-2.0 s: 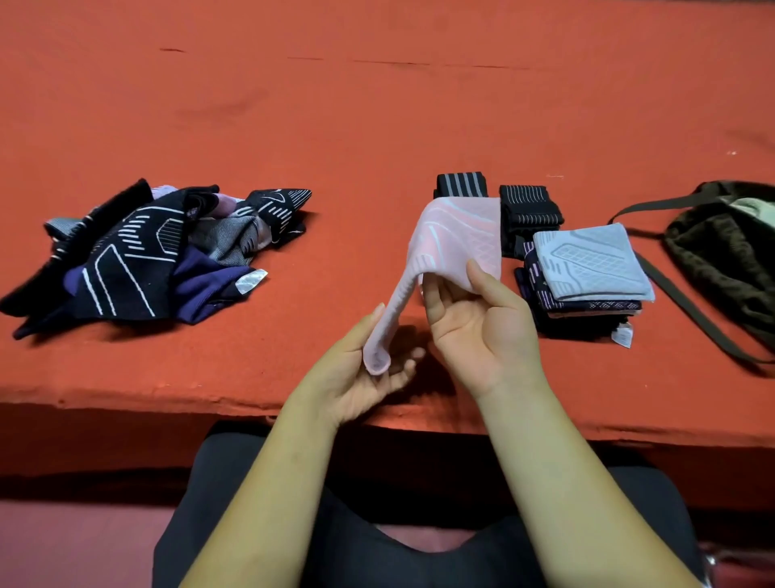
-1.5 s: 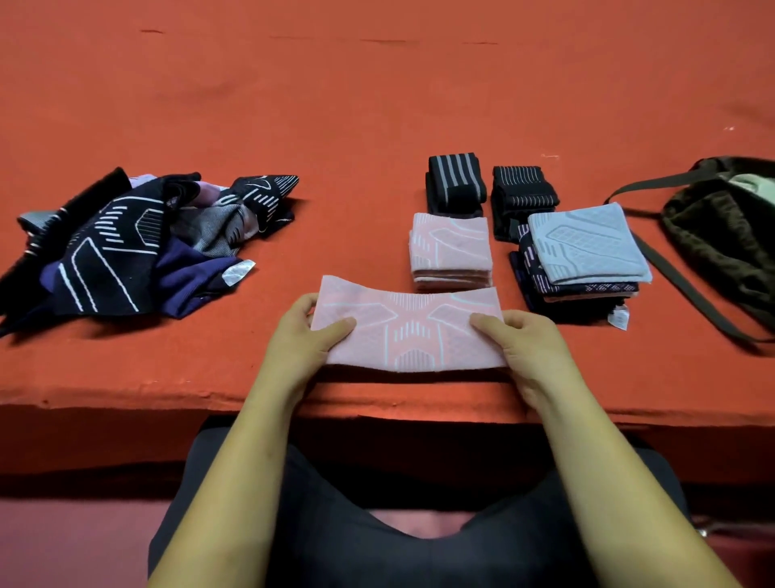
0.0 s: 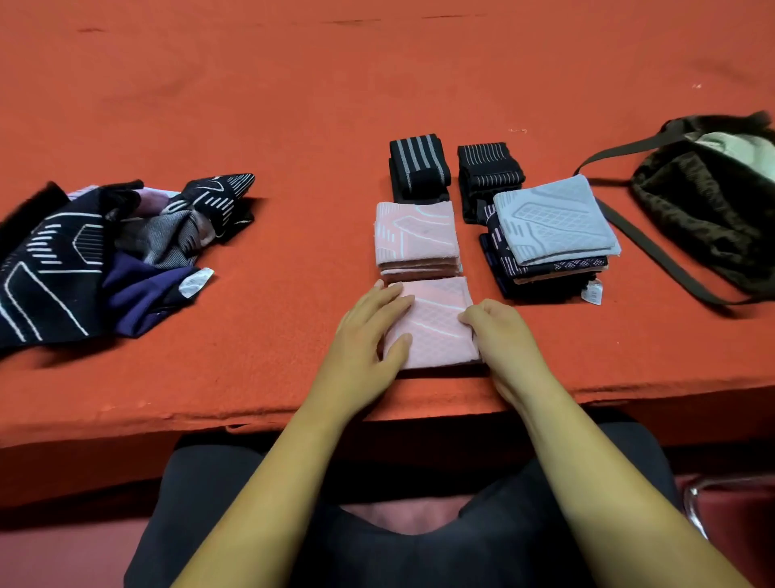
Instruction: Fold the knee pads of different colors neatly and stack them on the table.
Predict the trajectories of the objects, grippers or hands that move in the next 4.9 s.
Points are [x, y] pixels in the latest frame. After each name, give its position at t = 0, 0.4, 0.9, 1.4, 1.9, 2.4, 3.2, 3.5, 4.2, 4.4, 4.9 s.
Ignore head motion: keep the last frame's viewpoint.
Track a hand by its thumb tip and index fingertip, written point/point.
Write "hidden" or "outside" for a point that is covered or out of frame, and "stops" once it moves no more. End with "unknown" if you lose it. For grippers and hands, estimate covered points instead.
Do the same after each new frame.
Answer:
light pink knee pad: [431, 324] [437, 329] [403, 277] [411, 218] [414, 226] stops
black knee pad with thin white lines: [56, 264] [56, 264] [56, 264] [56, 264] [56, 264] [80, 263] [127, 257] [259, 301] [353, 315] [392, 328] [402, 332]
left hand: [403, 335]/[407, 299] [418, 343]/[411, 296] [371, 297]/[334, 253] [377, 231]/[379, 217] [303, 242]/[312, 237] [69, 295]/[20, 298] [154, 275]/[146, 286] [201, 267]/[238, 258] [286, 309]/[275, 276] [367, 370]/[377, 306] [386, 371]/[374, 308]
right hand: [462, 314]/[472, 324] [475, 318]/[476, 309] [438, 256]/[429, 250] [452, 212]/[437, 206] [381, 206]/[384, 194] [157, 276]/[163, 274] [167, 265]/[176, 262] [283, 286]/[278, 287] [419, 318]/[427, 293] [421, 330]/[430, 309] [427, 308]/[434, 328]

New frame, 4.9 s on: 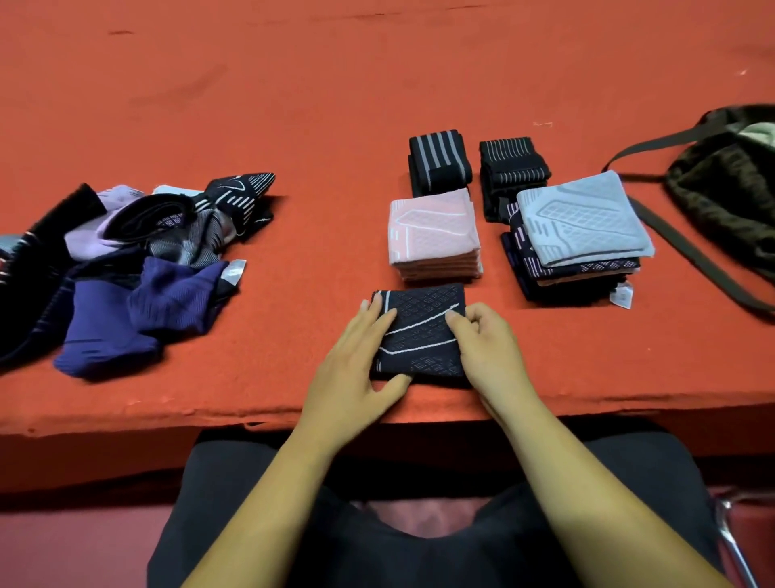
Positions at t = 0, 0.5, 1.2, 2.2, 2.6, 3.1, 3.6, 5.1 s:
black knee pad with thin white lines: [419, 333] [428, 332] [428, 296] [423, 220] stops
black knee pad with bold white lines: [240, 200] [240, 200] [240, 200] [240, 200] [236, 198] [238, 189] [295, 249] [374, 339]
left hand: [403, 373]/[391, 309] [411, 354]/[402, 314] [392, 279]/[382, 262] [270, 240]/[276, 230] [186, 238]/[185, 222] [209, 230]/[204, 210] [245, 224]/[262, 226] [356, 365]/[360, 320]
right hand: [445, 310]/[452, 331] [458, 314]/[470, 321] [474, 267]/[479, 264] [388, 184]/[382, 174] [243, 222]/[259, 185] [260, 189]/[256, 196] [278, 206]/[278, 224] [390, 322]/[415, 341]

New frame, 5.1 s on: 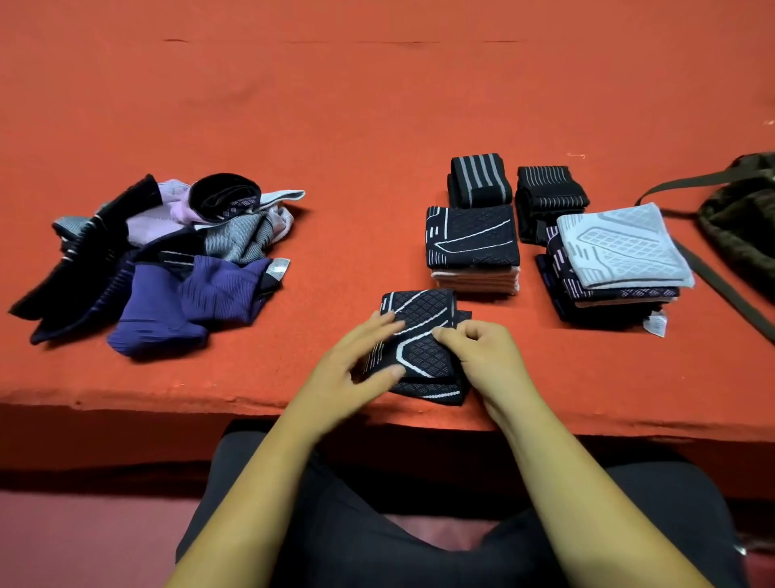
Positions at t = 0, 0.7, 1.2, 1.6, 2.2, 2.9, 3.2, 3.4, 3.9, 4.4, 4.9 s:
black knee pad with bold white lines: [418, 344] [420, 354] [426, 361] [427, 364] [411, 332] [478, 214] [470, 225] stops
black and pink patterned knee pad: [220, 198] [220, 198] [220, 198] [220, 198] [220, 198] [220, 198] [220, 198] [220, 198] [220, 198] [228, 191] [337, 226]
left hand: [401, 367]/[405, 325] [388, 320]/[389, 308] [403, 331]/[395, 306] [403, 318]/[395, 324] [387, 282]/[380, 277] [443, 222]/[448, 211] [436, 240]/[440, 231] [366, 227]/[371, 222] [197, 238]/[179, 213] [200, 193]/[195, 215] [301, 222]/[312, 230]
right hand: [432, 330]/[457, 350] [454, 365]/[449, 346] [455, 312]/[464, 339] [458, 302]/[470, 342] [453, 301]/[442, 339] [519, 193]/[512, 193] [513, 218]/[504, 213] [457, 188]/[454, 177] [265, 233]/[269, 216] [245, 196]/[250, 188] [370, 237]/[362, 206]

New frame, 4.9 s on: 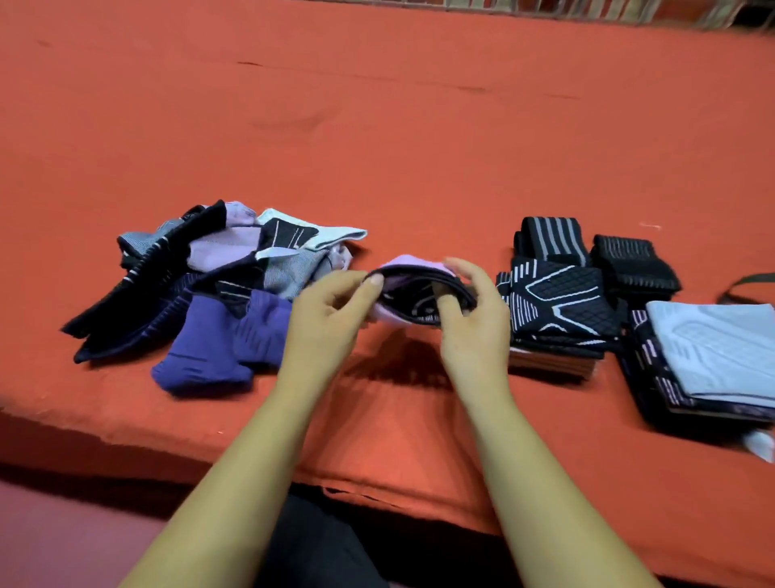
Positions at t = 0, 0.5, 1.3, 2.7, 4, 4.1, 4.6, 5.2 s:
black and pink patterned knee pad: [418, 291] [474, 392] [504, 394] [502, 398] [520, 399] [514, 396] [510, 404] [524, 420]
left hand: [377, 279]/[388, 290] [452, 402]/[452, 413] [410, 367]/[419, 382] [440, 366]/[392, 345] [426, 379]/[409, 356] [409, 389]/[398, 364] [381, 343]/[385, 338] [427, 403]/[419, 403]
right hand: [445, 302]/[441, 269] [472, 403]/[478, 412] [603, 410]/[571, 393] [555, 415]/[570, 397] [593, 429]/[603, 415] [605, 421]/[611, 404] [652, 395]/[624, 404] [560, 446]/[554, 415]

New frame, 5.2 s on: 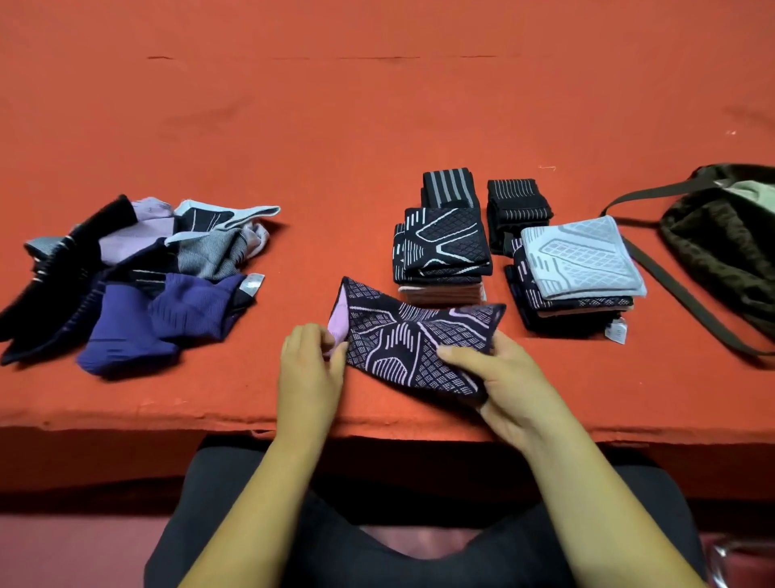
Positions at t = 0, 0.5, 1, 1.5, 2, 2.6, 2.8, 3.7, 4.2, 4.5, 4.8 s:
black and pink patterned knee pad: [412, 341] [411, 339] [399, 335] [399, 348] [395, 358] [402, 356] [424, 357] [457, 351] [443, 339] [483, 299] [562, 244]
left hand: [340, 346]/[330, 346] [350, 354]/[339, 344] [300, 349]/[280, 321] [296, 344]/[307, 361] [334, 321]/[306, 322] [330, 345]/[328, 346] [388, 331]/[380, 338] [448, 367]/[444, 319] [410, 326]/[386, 295] [445, 299]/[423, 254] [530, 242]/[524, 219]
right hand: [438, 354]/[434, 331] [468, 344]/[482, 340] [490, 336]/[493, 330] [492, 341]/[497, 336] [393, 360]/[392, 326] [417, 363]/[416, 326] [427, 353]/[420, 330] [486, 330]/[494, 326] [457, 301]/[461, 323] [511, 254]/[517, 278] [604, 219]/[614, 208]

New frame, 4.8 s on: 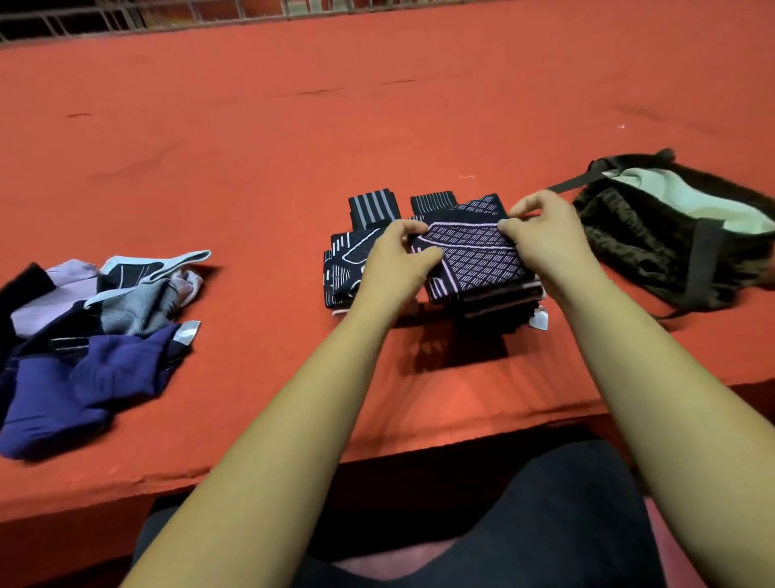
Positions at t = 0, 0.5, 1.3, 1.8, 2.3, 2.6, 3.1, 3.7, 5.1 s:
black and pink patterned knee pad: [472, 249] [489, 253] stops
purple and black knee pad with tag: [122, 367] [122, 367] [119, 365] [143, 339] [235, 386] [243, 383] [254, 386] [266, 382] [315, 393]
left hand: [438, 252]/[431, 232] [464, 257]/[455, 239] [108, 378]/[88, 356] [142, 352]/[146, 337] [217, 386]/[211, 378] [224, 378]/[201, 363] [248, 366]/[252, 356] [227, 361]/[229, 396] [243, 414]/[253, 399]
right hand: [501, 221]/[508, 211] [529, 231]/[520, 228] [176, 333]/[194, 324] [171, 326]/[169, 326] [276, 377]/[295, 354] [294, 371]/[290, 369] [285, 359]/[288, 371] [336, 336]/[331, 341] [364, 358]/[357, 360]

